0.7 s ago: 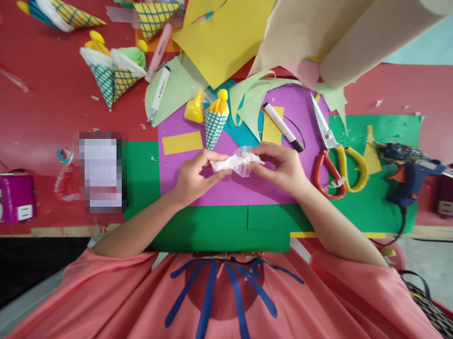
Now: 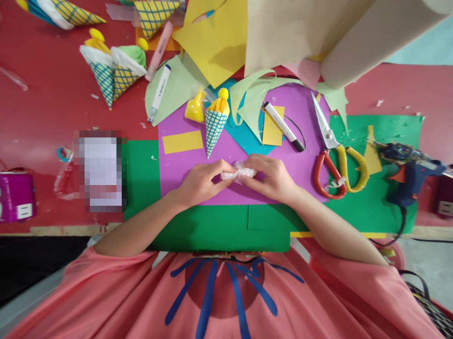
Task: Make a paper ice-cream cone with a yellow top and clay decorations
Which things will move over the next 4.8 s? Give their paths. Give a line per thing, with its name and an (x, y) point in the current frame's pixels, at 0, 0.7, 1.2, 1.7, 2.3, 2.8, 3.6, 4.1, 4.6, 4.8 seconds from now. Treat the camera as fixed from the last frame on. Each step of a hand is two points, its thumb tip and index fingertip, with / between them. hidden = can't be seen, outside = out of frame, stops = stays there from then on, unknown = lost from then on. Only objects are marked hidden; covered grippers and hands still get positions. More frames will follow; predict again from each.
clear plastic bag of white clay: (236, 173) (232, 161) (234, 166) (231, 161) (229, 159) stops
piece of white clay: hidden (285, 150) (283, 138) (280, 142) (275, 136) (300, 136) (277, 149) (276, 141) (278, 144) (279, 162)
left hand: (237, 177)/(232, 175) (226, 167)/(220, 159) (225, 169)/(225, 164) (222, 165)/(220, 158) stops
right hand: (237, 178)/(237, 174) (287, 132)/(286, 146) (279, 136)/(272, 139) (274, 136)/(281, 140) (279, 131)/(275, 134) (291, 127)/(279, 138) (275, 139)/(276, 128) (274, 134)/(280, 137) (273, 139)/(272, 127) (267, 147)/(265, 151)

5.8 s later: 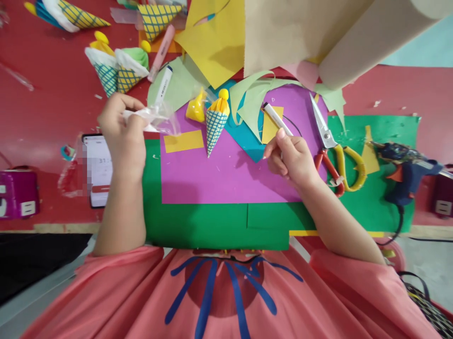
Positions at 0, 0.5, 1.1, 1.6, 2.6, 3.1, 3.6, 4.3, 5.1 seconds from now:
clear plastic bag of white clay: (151, 120) hidden hidden hidden (146, 131) stops
piece of white clay: (267, 152) (261, 147) (276, 146) (262, 150) (241, 155) (242, 155) (239, 153) (235, 156) (236, 155)
clear plastic bag of yellow clay: (197, 107) (197, 107) (177, 122) (176, 117) (173, 105) stops
left hand: (145, 115)/(144, 113) (204, 110)/(197, 80) (180, 106)/(170, 104) (212, 109)/(203, 96) (239, 152)/(248, 144) (241, 154)/(248, 146) (242, 151)/(238, 146) (235, 147)/(239, 155) (233, 147)/(238, 153)
right hand: (282, 125)/(265, 157) (254, 153)/(254, 137) (280, 123)/(262, 139) (253, 155)/(256, 151) (263, 143)/(264, 147) (259, 147)/(262, 150) (244, 164)/(239, 155) (258, 145)/(254, 152) (261, 150)/(264, 153)

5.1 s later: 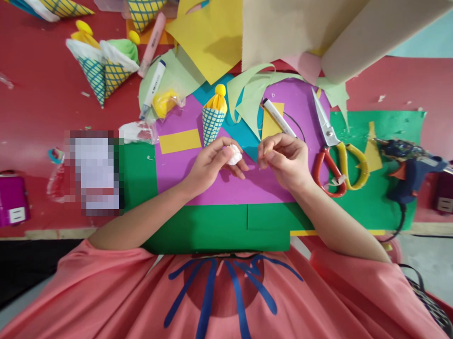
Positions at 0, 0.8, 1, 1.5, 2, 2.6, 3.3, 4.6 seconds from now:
piece of white clay: (234, 155) (242, 155) (242, 156) (241, 161) (243, 163) (245, 167) (239, 163) (238, 153)
left hand: (232, 147)/(237, 154) (245, 164)/(242, 150) (244, 163)/(239, 152) (239, 157)/(237, 162) (249, 174)/(247, 164) (239, 166)/(238, 166) (243, 165)/(239, 163) (240, 158)/(238, 151)
right hand: (262, 151)/(265, 153) (247, 159)/(256, 158) (253, 153)/(259, 146) (236, 173)/(235, 151) (245, 170)/(241, 158) (240, 174)/(245, 171) (238, 176)/(233, 154) (242, 166)/(244, 150)

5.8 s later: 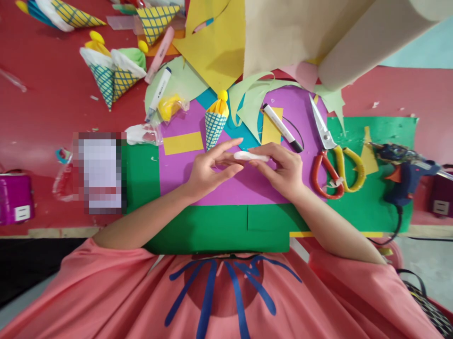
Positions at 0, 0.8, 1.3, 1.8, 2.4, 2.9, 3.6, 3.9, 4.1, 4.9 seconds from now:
piece of white clay: (251, 156) (250, 160) (241, 159) (238, 162) (240, 164) (241, 163) (247, 160) (249, 161) stops
left hand: (243, 170)/(244, 141) (246, 181)/(249, 145) (237, 159)/(240, 154) (241, 165)/(240, 160) (242, 167)/(243, 160) (244, 171)/(245, 154) (245, 169)/(243, 154) (244, 171)/(244, 153) (242, 168)/(243, 158) (242, 170)/(246, 155)
right hand: (248, 163)/(247, 156) (247, 167)/(249, 159) (245, 170)/(244, 152) (242, 175)/(244, 151) (248, 178)/(246, 156) (248, 169)/(245, 162) stops

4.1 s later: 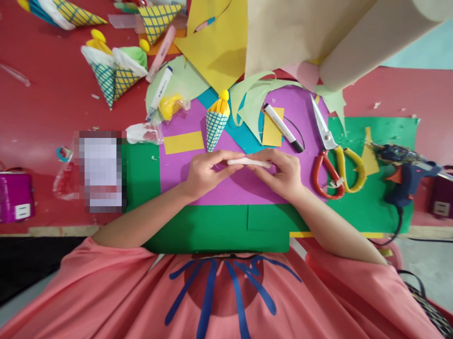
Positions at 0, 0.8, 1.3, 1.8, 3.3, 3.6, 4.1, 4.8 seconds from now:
left hand: (243, 168)/(243, 157) (243, 170)/(246, 154) (241, 168)/(241, 160) (242, 167)/(245, 152) (241, 165)/(245, 148) (243, 165)/(245, 158) stops
right hand: (248, 167)/(247, 162) (246, 168)/(246, 158) (247, 168)/(246, 161) (246, 167)/(245, 154) (248, 163)/(248, 146) (244, 167)/(244, 156) (245, 169)/(247, 156) (244, 171)/(246, 151)

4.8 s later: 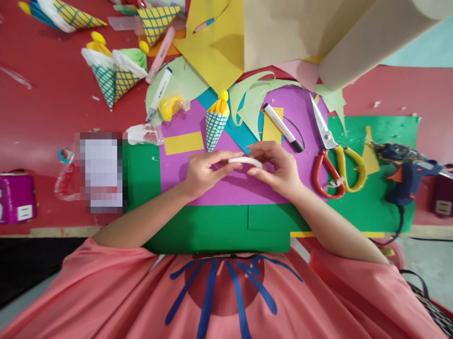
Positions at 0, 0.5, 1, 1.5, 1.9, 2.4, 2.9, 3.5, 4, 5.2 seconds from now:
right hand: (244, 171)/(246, 152) (246, 165)/(246, 160) (247, 166)/(248, 161) (245, 169)/(246, 154) (246, 168)/(246, 163) (245, 169)/(246, 158) (246, 167)/(246, 161) (250, 161)/(251, 157) (248, 165)/(246, 159) (244, 167)/(244, 159)

